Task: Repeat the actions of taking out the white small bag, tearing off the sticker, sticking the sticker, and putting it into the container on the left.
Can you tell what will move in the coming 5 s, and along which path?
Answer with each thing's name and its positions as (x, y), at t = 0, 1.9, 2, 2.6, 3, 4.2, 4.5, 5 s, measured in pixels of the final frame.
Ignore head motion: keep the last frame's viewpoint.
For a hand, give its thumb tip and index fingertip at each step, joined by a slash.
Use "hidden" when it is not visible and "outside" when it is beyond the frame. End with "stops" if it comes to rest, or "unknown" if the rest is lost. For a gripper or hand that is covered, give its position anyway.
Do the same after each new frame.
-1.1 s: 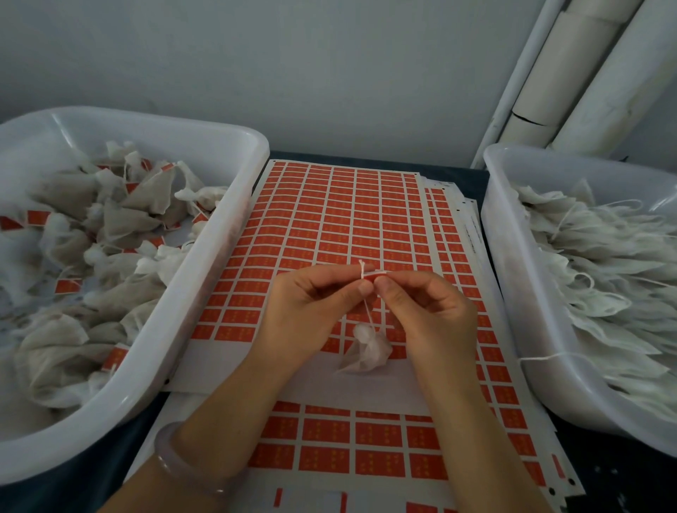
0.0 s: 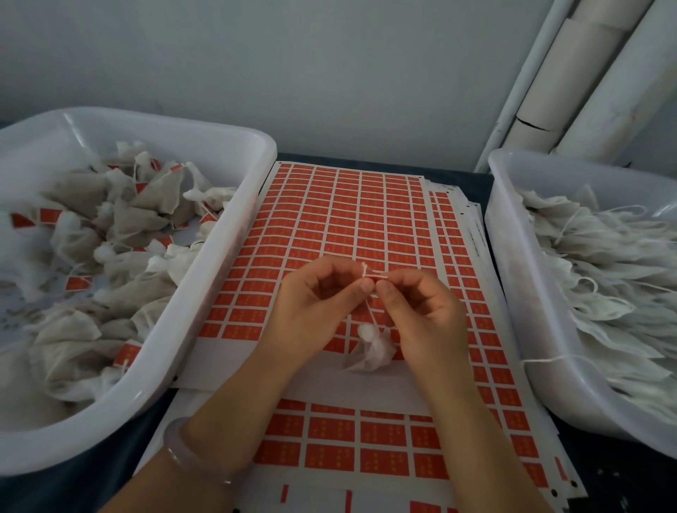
small white drawstring bag: hidden (534, 194) (529, 196) (526, 153) (397, 215) (344, 299) (353, 289) (352, 291)
left hand: (366, 282)/(372, 277) (524, 189)/(523, 179) (525, 188)/(526, 175) (536, 134)/(528, 128) (412, 167)/(400, 182) (354, 266)/(354, 271) (364, 280)/(367, 280) (358, 281)/(358, 280)
right hand: (375, 284)/(376, 278) (543, 196)/(537, 195) (552, 200)/(543, 203) (543, 101)/(538, 98) (389, 158)/(396, 157) (431, 247)/(414, 248) (363, 265)/(347, 287) (368, 268)/(358, 283)

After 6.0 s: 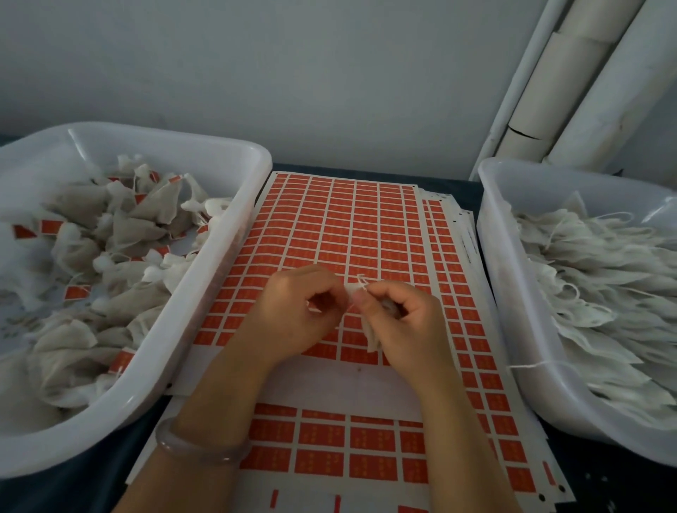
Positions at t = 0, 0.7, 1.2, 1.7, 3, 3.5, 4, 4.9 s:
small white drawstring bag: (370, 319) (333, 309) (350, 285) (356, 350) (343, 339) (349, 341) (349, 333) (352, 329)
left hand: (339, 304)/(350, 303) (330, 283)/(343, 293) (341, 272)/(356, 269) (362, 301)/(368, 311) (353, 288)/(358, 288) (349, 287)/(366, 277) (350, 292)/(366, 303) (350, 275)/(356, 296)
right hand: (352, 290)/(349, 303) (331, 303)/(332, 301) (345, 297)/(349, 290) (357, 287)/(358, 288) (349, 295)/(342, 305) (354, 294)/(359, 299) (349, 292)/(353, 291) (373, 290)/(379, 289)

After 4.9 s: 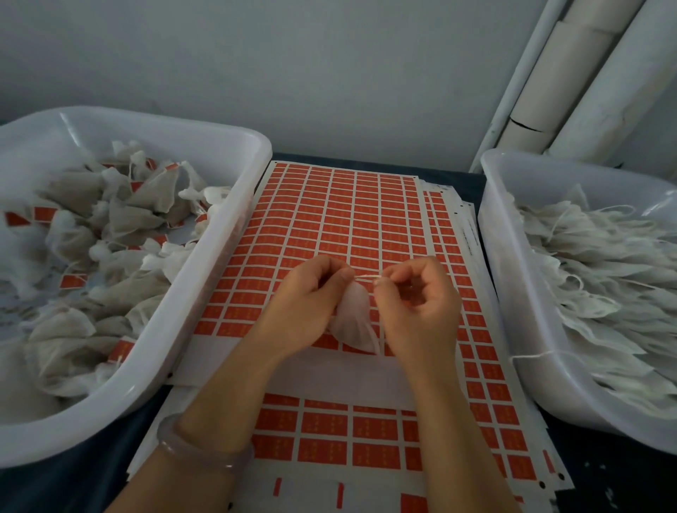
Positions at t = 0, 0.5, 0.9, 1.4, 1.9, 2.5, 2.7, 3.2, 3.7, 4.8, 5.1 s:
small white drawstring bag: (354, 320) (351, 318) (356, 319) (350, 330) (348, 333) (339, 280) (342, 287) (312, 294) stops
red label sticker: hidden hidden hidden hidden hidden (393, 346) (393, 346) (393, 346) (393, 346) (392, 314) (375, 293)
left hand: (352, 265)/(359, 287) (353, 268)/(361, 276) (372, 281)/(371, 269) (354, 287)/(354, 296) (341, 286)/(338, 301) (334, 245)/(340, 253) (350, 285)/(359, 278) (408, 367)/(404, 301) (404, 347)/(406, 318) (400, 321)/(400, 310) (373, 283)/(376, 296)
right hand: (376, 281)/(383, 279) (355, 270)/(355, 258) (373, 259)/(363, 267) (378, 260)/(363, 272) (388, 259)/(365, 279) (400, 244)/(385, 250) (420, 260)/(403, 267) (432, 262)/(419, 267) (428, 273)/(450, 262) (395, 317)/(404, 285) (396, 322)/(406, 287)

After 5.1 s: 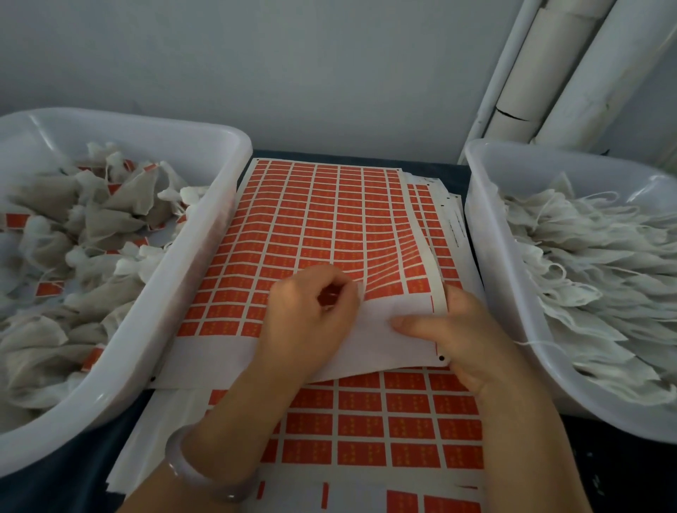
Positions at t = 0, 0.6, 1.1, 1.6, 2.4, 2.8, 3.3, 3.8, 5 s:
small white drawstring bag: (297, 295) (303, 302) (308, 308) (318, 294) (318, 323) (318, 329) (351, 351) (355, 353) (346, 342)
red label sticker: (358, 289) (361, 282) (385, 273) (386, 264) (331, 309) (340, 317) (370, 286) (369, 294) (366, 283)
left hand: (355, 279)/(358, 292) (353, 267)/(358, 262) (334, 319)/(337, 288) (328, 268)/(330, 256) (337, 284)/(325, 258) (342, 284)/(353, 263) (372, 316)/(391, 268) (373, 318)/(391, 268) (356, 276)/(366, 273)
right hand: (380, 317)/(390, 282) (386, 262)/(347, 289) (389, 277)/(382, 271) (391, 270)/(387, 265) (338, 308)/(343, 306) (346, 311)/(351, 313) (372, 287)/(375, 279) (370, 293)/(370, 281) (367, 285)/(370, 272)

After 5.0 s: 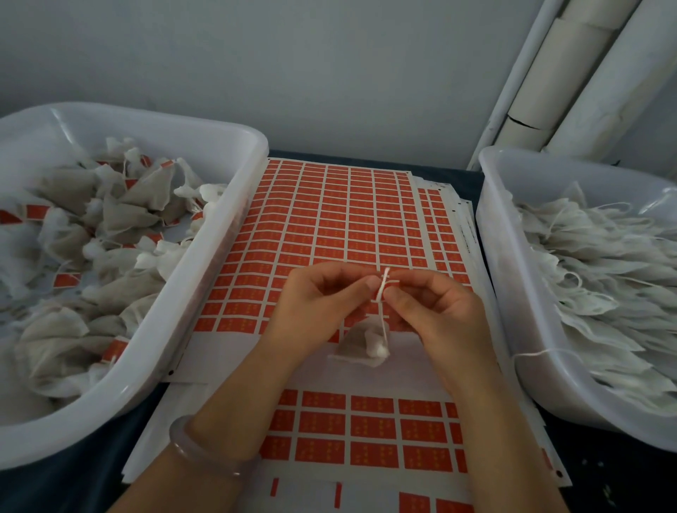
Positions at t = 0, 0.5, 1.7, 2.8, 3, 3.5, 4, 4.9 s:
left hand: (372, 278)/(382, 276) (377, 283)/(386, 268) (379, 288)/(389, 273) (375, 286)/(388, 269) (375, 286)/(387, 271) (379, 288)/(376, 256) (374, 286)/(364, 260) (371, 285)/(360, 259)
right hand: (383, 288)/(387, 275) (386, 284)/(391, 282) (382, 284)/(388, 282) (383, 282)/(390, 284) (383, 283)/(393, 281) (381, 285)/(385, 282) (376, 285)/(377, 279) (373, 286)/(376, 283)

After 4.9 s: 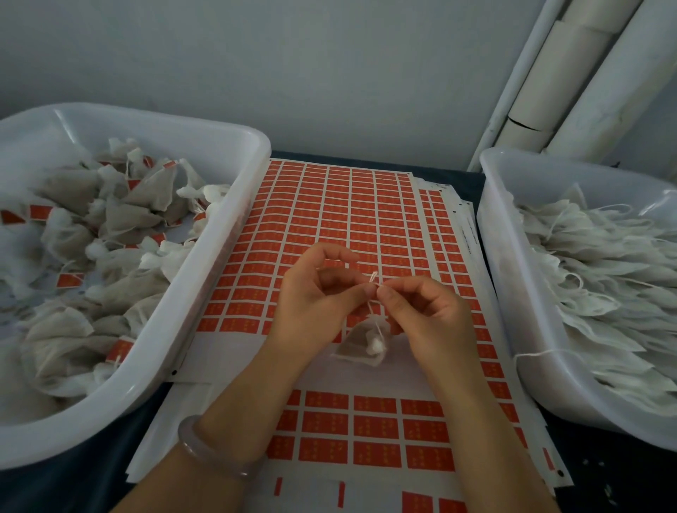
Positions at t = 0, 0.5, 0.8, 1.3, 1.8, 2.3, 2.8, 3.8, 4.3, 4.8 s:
small white drawstring bag: (365, 342) (350, 336) (344, 323) (194, 171) (153, 246) stops
small white drawstring bag: hidden hidden hidden hidden hidden hidden (571, 168) (364, 293) (345, 297) (350, 321)
red label sticker: (377, 285) (366, 280) (353, 268) (188, 142) hidden hidden hidden hidden hidden hidden
left hand: (374, 286)/(363, 259) (356, 275)/(357, 257) (341, 260)/(343, 250) (190, 155)/(152, 95) (377, 164)/(385, 140) (526, 211)/(525, 204) (563, 170)/(551, 137) (415, 333)/(402, 267) (381, 278)/(373, 285) (364, 272)/(379, 283)
right hand: (376, 286)/(378, 283) (354, 316)/(360, 280) (330, 316)/(334, 300) (190, 176)/(194, 152) (376, 163)/(366, 155) (527, 221)/(532, 220) (603, 124)/(587, 124) (387, 263)/(373, 271) (389, 265)/(373, 266) (448, 253)/(416, 270)

